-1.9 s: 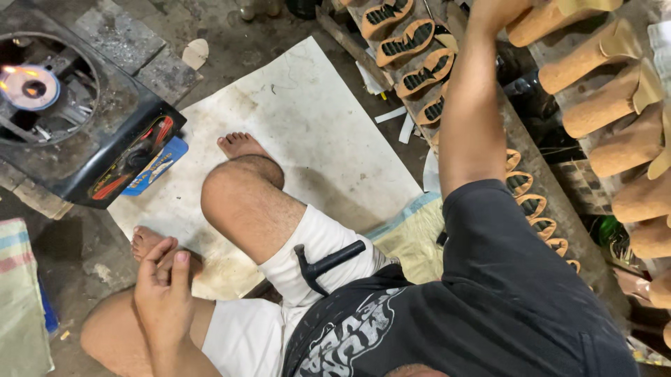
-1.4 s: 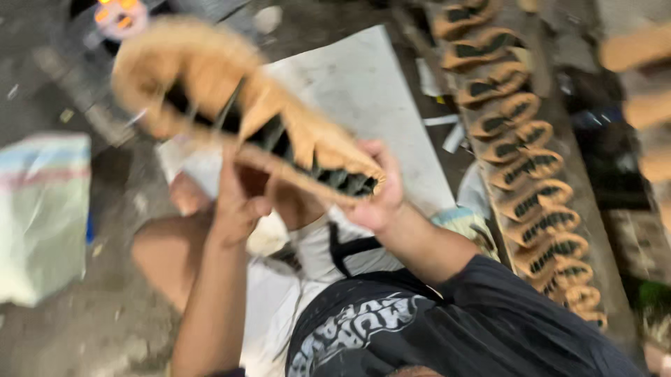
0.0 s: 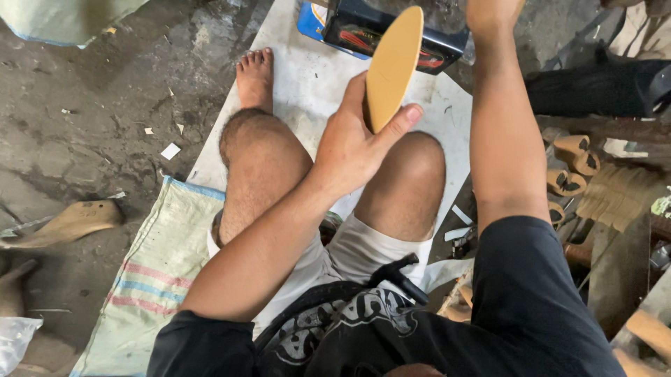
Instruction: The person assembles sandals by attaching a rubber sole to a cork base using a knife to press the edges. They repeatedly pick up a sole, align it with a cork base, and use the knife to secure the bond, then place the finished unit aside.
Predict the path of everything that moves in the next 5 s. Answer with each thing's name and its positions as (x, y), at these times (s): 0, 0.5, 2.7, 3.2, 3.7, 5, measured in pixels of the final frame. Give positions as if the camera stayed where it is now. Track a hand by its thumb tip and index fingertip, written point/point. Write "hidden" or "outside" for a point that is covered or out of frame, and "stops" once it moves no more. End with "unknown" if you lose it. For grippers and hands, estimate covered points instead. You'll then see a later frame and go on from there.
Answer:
cork wedge sandal base: hidden (454, 46) (351, 287) (351, 287) (351, 254) (424, 197)
tan rubber sole: (392, 68) (357, 86) hidden hidden (530, 234) (439, 257)
left hand: (415, 113)/(382, 74) (330, 124)/(375, 95) unknown

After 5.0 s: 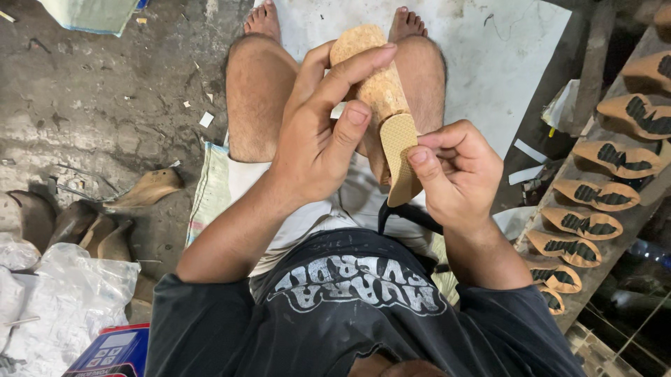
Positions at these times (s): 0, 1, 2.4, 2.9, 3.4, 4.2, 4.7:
cork wedge sandal base: (372, 92) (363, 107) (387, 156) (384, 182) (383, 175) (364, 143) (364, 144)
tan rubber sole: (401, 159) (404, 172) (397, 175) (389, 188) (387, 183) (363, 176) (366, 175)
left hand: (362, 112)/(378, 62) (395, 128)/(380, 74) (394, 212)/(362, 143) (366, 170)/(368, 127) (385, 193)/(369, 128) (349, 190)/(329, 127) (354, 178)/(351, 117)
right hand: (418, 152)/(426, 147) (404, 157)/(414, 127) (410, 151)/(426, 133) (404, 165)/(416, 143) (399, 159)/(419, 142) (394, 182)/(404, 159) (381, 170)/(397, 135)

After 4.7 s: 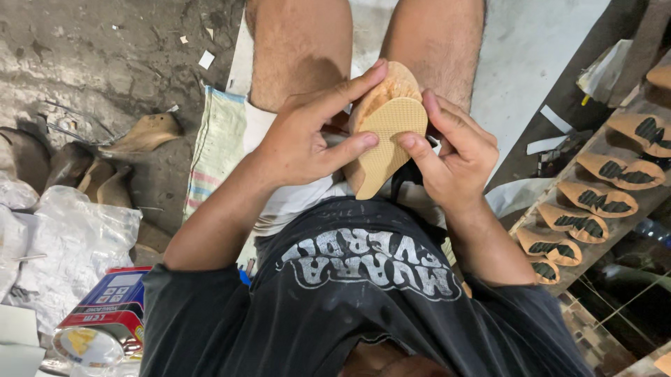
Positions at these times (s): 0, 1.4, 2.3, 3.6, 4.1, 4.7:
cork wedge sandal base: (382, 105) (385, 120) (367, 139) (338, 120) (341, 119) (414, 130)
tan rubber sole: (386, 143) (382, 153) (386, 116) (358, 102) hidden hidden
black T-shaped hammer tool: (405, 178) (405, 178) (416, 188) (392, 83) outside (552, 236)
left hand: (373, 146)/(378, 72) (392, 124)/(390, 92) (352, 45)/(381, 59) (333, 41)/(353, 53) (370, 82)/(355, 26) (460, 190)/(472, 152)
right hand: (403, 138)/(426, 98) (404, 115)/(415, 102) (416, 208)/(406, 180) (366, 100)/(371, 81) (401, 11)/outside (475, 216)/(485, 195)

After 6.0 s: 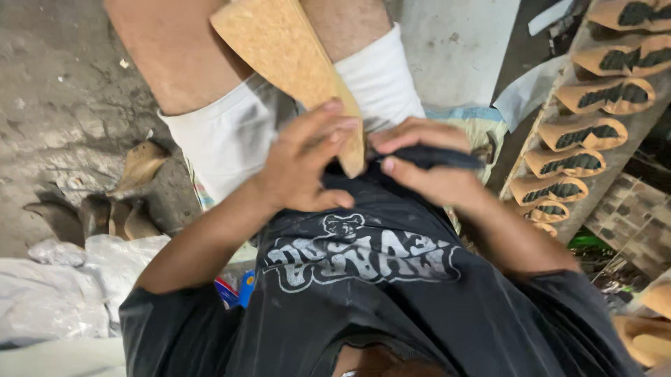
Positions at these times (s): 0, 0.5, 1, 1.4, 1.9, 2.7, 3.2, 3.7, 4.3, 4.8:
cork wedge sandal base: (296, 65) (287, 104) (272, 111) (263, 111) (195, 154) (321, 86) (333, 87) (272, 88) (267, 54) (265, 53)
tan rubber sole: hidden (305, 93) (283, 97) (279, 109) hidden hidden hidden (298, 116) (270, 81) (272, 75)
black T-shaped hammer tool: (432, 158) (366, 176) (340, 98) outside (409, 115) (464, 163) (445, 107) (396, 14) (342, 74) (364, 34)
left hand: (358, 189)/(343, 130) (272, 33)/(248, 61) (249, 28)/(237, 31) (226, 29)/(221, 30) (244, 188)/(192, 119) (347, 163)/(363, 154) (352, 173)/(365, 174) (291, 162)/(257, 135) (275, 107)/(207, 66) (271, 101)/(207, 65)
right hand: (380, 161)/(378, 147) (323, 169)/(325, 155) (299, 104)/(300, 90) (272, 22)/(282, 14) (362, 117)/(362, 78) (409, 172)/(406, 153) (397, 123)/(389, 109) (351, 34)/(347, 16) (298, 74)/(283, 67) (308, 49)/(298, 18)

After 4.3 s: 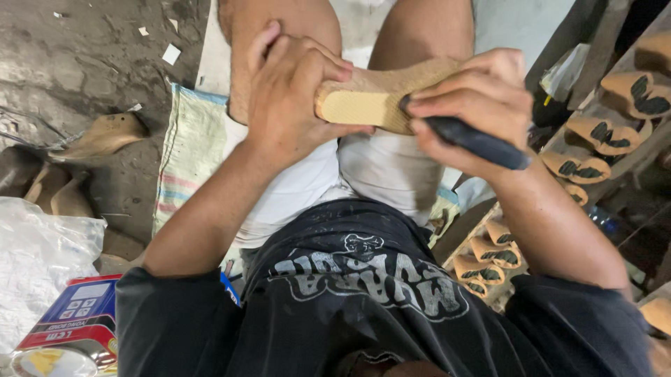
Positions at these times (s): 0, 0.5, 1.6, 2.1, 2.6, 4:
cork wedge sandal base: (393, 89) (386, 87) (558, 44) hidden hidden hidden
black T-shaped hammer tool: (463, 134) (519, 119) (485, 209) (416, 185) (408, 174) (408, 174)
left hand: (371, 131)/(340, 76) (367, 125)/(337, 74) (469, 135)/(472, 86) (405, 196)/(393, 163) (402, 197)/(400, 173) (343, 123)/(357, 43)
right hand: (416, 117)/(416, 107) (460, 107)/(467, 83) (460, 189)/(569, 162) unknown

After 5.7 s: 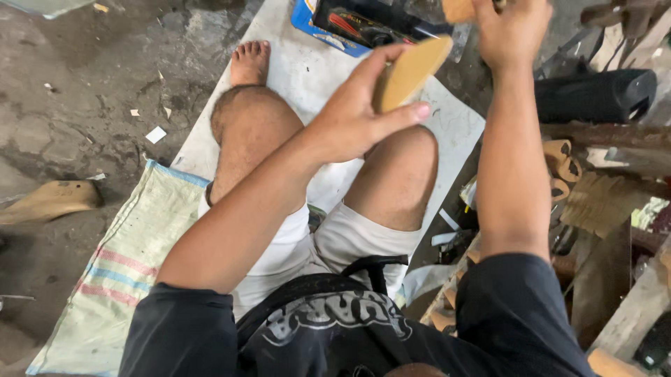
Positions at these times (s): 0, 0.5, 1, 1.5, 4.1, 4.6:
cork wedge sandal base: (459, 10) (448, 141) (417, 153) (407, 190) (321, 305) (321, 305)
tan rubber sole: (413, 73) (360, 143) (349, 153) (377, 136) hidden hidden
left hand: (425, 110)/(410, 46) (406, 175)/(405, 129) (396, 191)/(384, 141) (406, 189)/(403, 160) unknown
right hand: outside (452, 223)/(418, 208) (435, 235)/(415, 206) (443, 237)/(419, 217) unknown

